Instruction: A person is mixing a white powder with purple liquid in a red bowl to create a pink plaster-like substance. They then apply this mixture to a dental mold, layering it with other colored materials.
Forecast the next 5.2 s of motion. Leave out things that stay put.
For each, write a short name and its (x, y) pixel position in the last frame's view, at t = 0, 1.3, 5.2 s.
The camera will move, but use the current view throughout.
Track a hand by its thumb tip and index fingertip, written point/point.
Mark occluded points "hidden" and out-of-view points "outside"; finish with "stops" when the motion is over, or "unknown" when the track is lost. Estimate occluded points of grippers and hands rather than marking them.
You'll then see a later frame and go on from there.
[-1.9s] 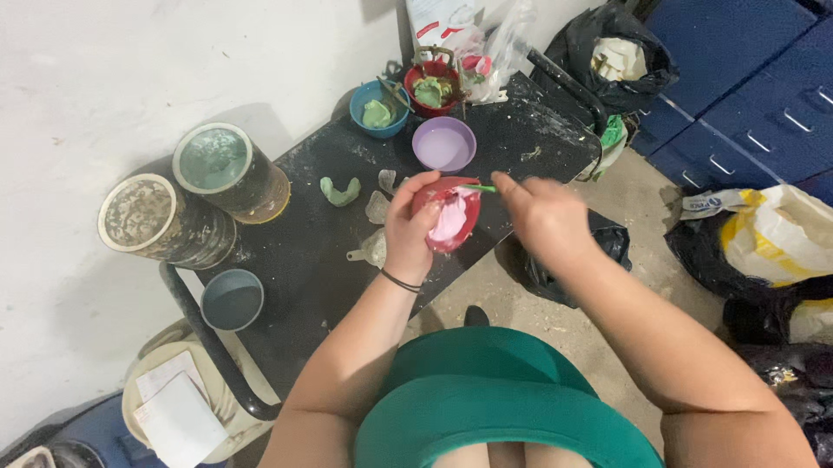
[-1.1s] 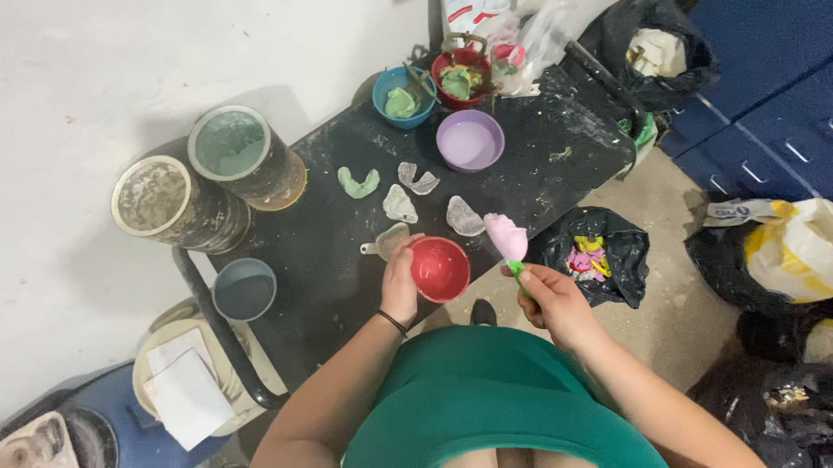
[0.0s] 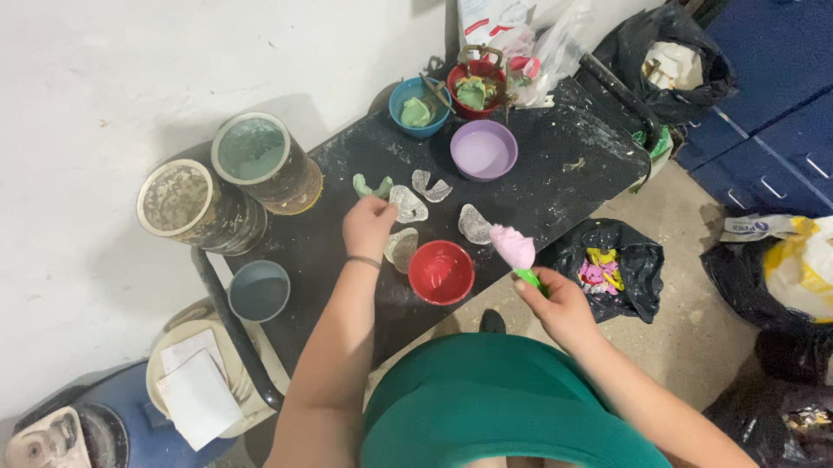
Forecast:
green spatula: (523, 270) (555, 239) hidden
perforated metal impression tray: (407, 204) (541, 260) hidden
left hand: (395, 206)/(386, 207) (523, 296)/(521, 212) unknown
right hand: (516, 281)/(514, 278) (540, 259)/(547, 269) unknown

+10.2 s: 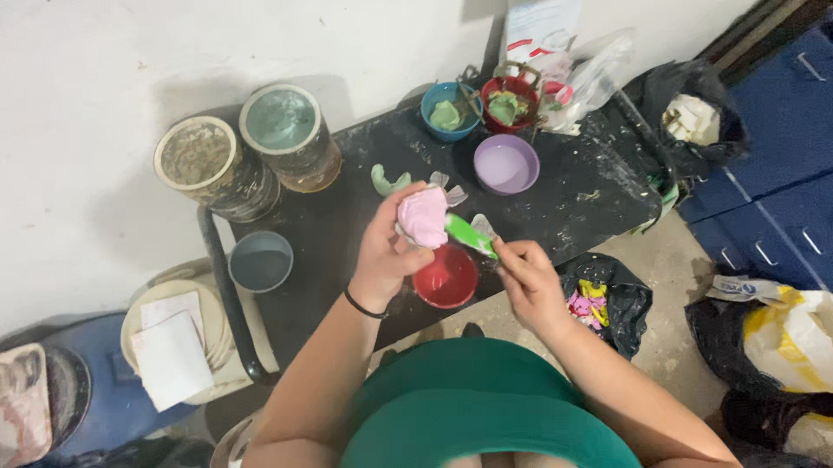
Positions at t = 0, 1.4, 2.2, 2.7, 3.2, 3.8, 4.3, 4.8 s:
green spatula: (472, 238) (452, 270) stops
perforated metal impression tray: (423, 217) (397, 222) (392, 232) (392, 231) (406, 214) (461, 214) (465, 224) (495, 212)
green and yellow dental model on metal holder: (446, 114) (445, 109) (436, 72) (440, 83) (480, 91) (491, 219) (491, 228) (522, 218)
left hand: (438, 254)/(421, 185) (419, 255)/(388, 197) (412, 262)/(386, 208) (412, 264)/(385, 208) (430, 248)/(397, 186) (467, 259)/(475, 178) (464, 264)/(477, 191) (501, 282)/(487, 149)
right hand: (500, 269)/(494, 242) (461, 94)/(469, 88) (430, 40)/(435, 74) (463, 87)/(465, 82) (495, 122)/(494, 110) (499, 246)/(517, 207) (491, 250)/(510, 217) (503, 241)/(536, 211)

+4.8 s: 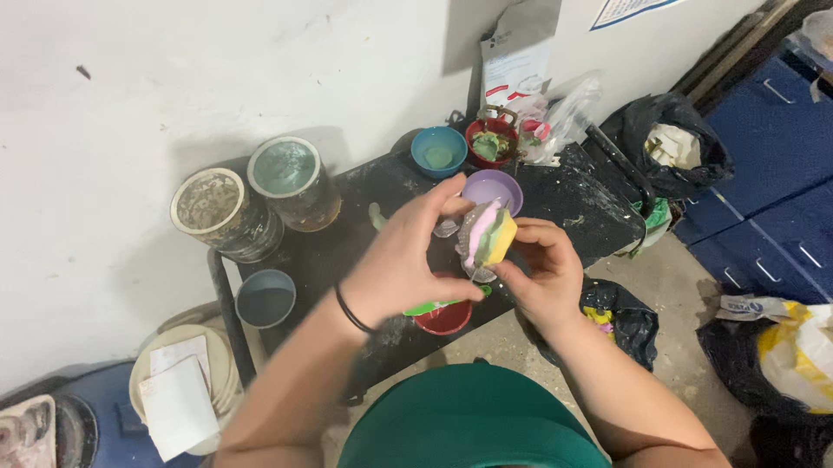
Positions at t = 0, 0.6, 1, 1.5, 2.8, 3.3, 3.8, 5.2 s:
perforated metal impression tray: (474, 235) (504, 234) (508, 238) (510, 235) (563, 219) (542, 203) (518, 185) (516, 254)
green and yellow dental model on metal holder: (496, 238) (511, 256) (515, 258) (517, 255) (538, 231) (522, 222) (497, 206) (518, 281)
left hand: (484, 298)/(462, 181) (516, 264)/(498, 216) (518, 264)/(504, 222) (521, 260)/(510, 217) (516, 246)/(530, 258) (512, 250)/(519, 255) (495, 242)/(497, 244) (490, 284)/(467, 268)
right hand: (489, 263)/(516, 234) (489, 259)/(527, 256) (488, 259)/(528, 260) (489, 257)/(530, 258) (535, 266)/(528, 218) (524, 253)/(539, 228) (486, 347)/(523, 251) (539, 373)/(634, 292)

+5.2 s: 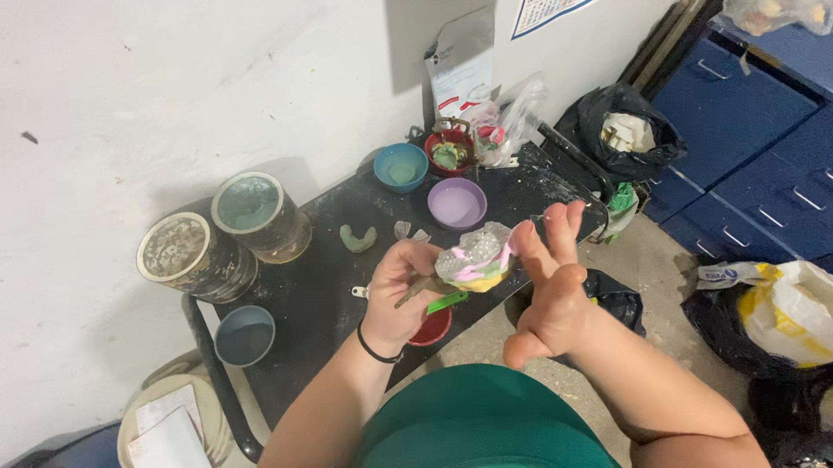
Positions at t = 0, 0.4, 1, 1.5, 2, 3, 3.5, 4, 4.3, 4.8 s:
perforated metal impression tray: (474, 254) (436, 244) (417, 246) (388, 223) (439, 228) (467, 202) (457, 195) (459, 193) (441, 190) (461, 201)
green and yellow dental model on metal holder: (479, 279) (445, 267) (424, 272) (399, 246) (450, 252) (472, 226) (457, 219) (455, 221) (443, 215) (454, 226)
left hand: (452, 286)/(429, 274) (421, 270)/(405, 257) (413, 269)/(409, 243) (404, 261)/(405, 226) (415, 250)/(397, 240) (432, 237)/(422, 238) (422, 234)/(422, 234) (431, 237)/(439, 238) (424, 238)/(434, 238) (441, 248)/(453, 254)
right hand: (507, 365)/(573, 272) (541, 369)/(588, 256) (474, 369)/(537, 263) (503, 337)/(543, 228) (518, 335)/(569, 213) (509, 304)/(564, 198) (485, 302)/(547, 211) (457, 327)/(525, 224) (455, 329)/(489, 223) (498, 314)/(518, 183)

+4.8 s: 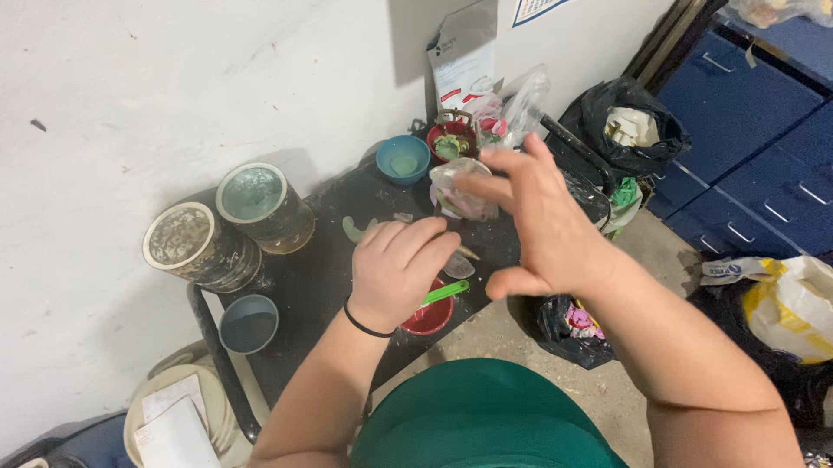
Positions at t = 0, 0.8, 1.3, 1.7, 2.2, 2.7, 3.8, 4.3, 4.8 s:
perforated metal impression tray: (461, 187) (489, 216) (474, 190) (472, 192) (478, 201) (479, 197) (466, 193) (462, 193) (459, 198)
green and yellow dental model on metal holder: (453, 212) (475, 220) (465, 217) (457, 213) (463, 226) (466, 220) (456, 218) (451, 219) (462, 223)
left hand: (441, 234)/(452, 240) (478, 256)/(466, 262) (457, 242)/(469, 247) (452, 254)/(468, 245) (440, 248)/(454, 248) (451, 249)/(463, 247) (444, 243)/(456, 242) (439, 245)/(449, 245) (423, 231)/(410, 228)
right hand: (496, 296)/(515, 165) (470, 274)/(439, 136) (502, 324)/(464, 226) (491, 327)/(483, 261) (518, 349)/(547, 280) (490, 337)/(514, 266) (497, 342)/(502, 246) (495, 333)/(494, 258) (525, 307)/(544, 221)

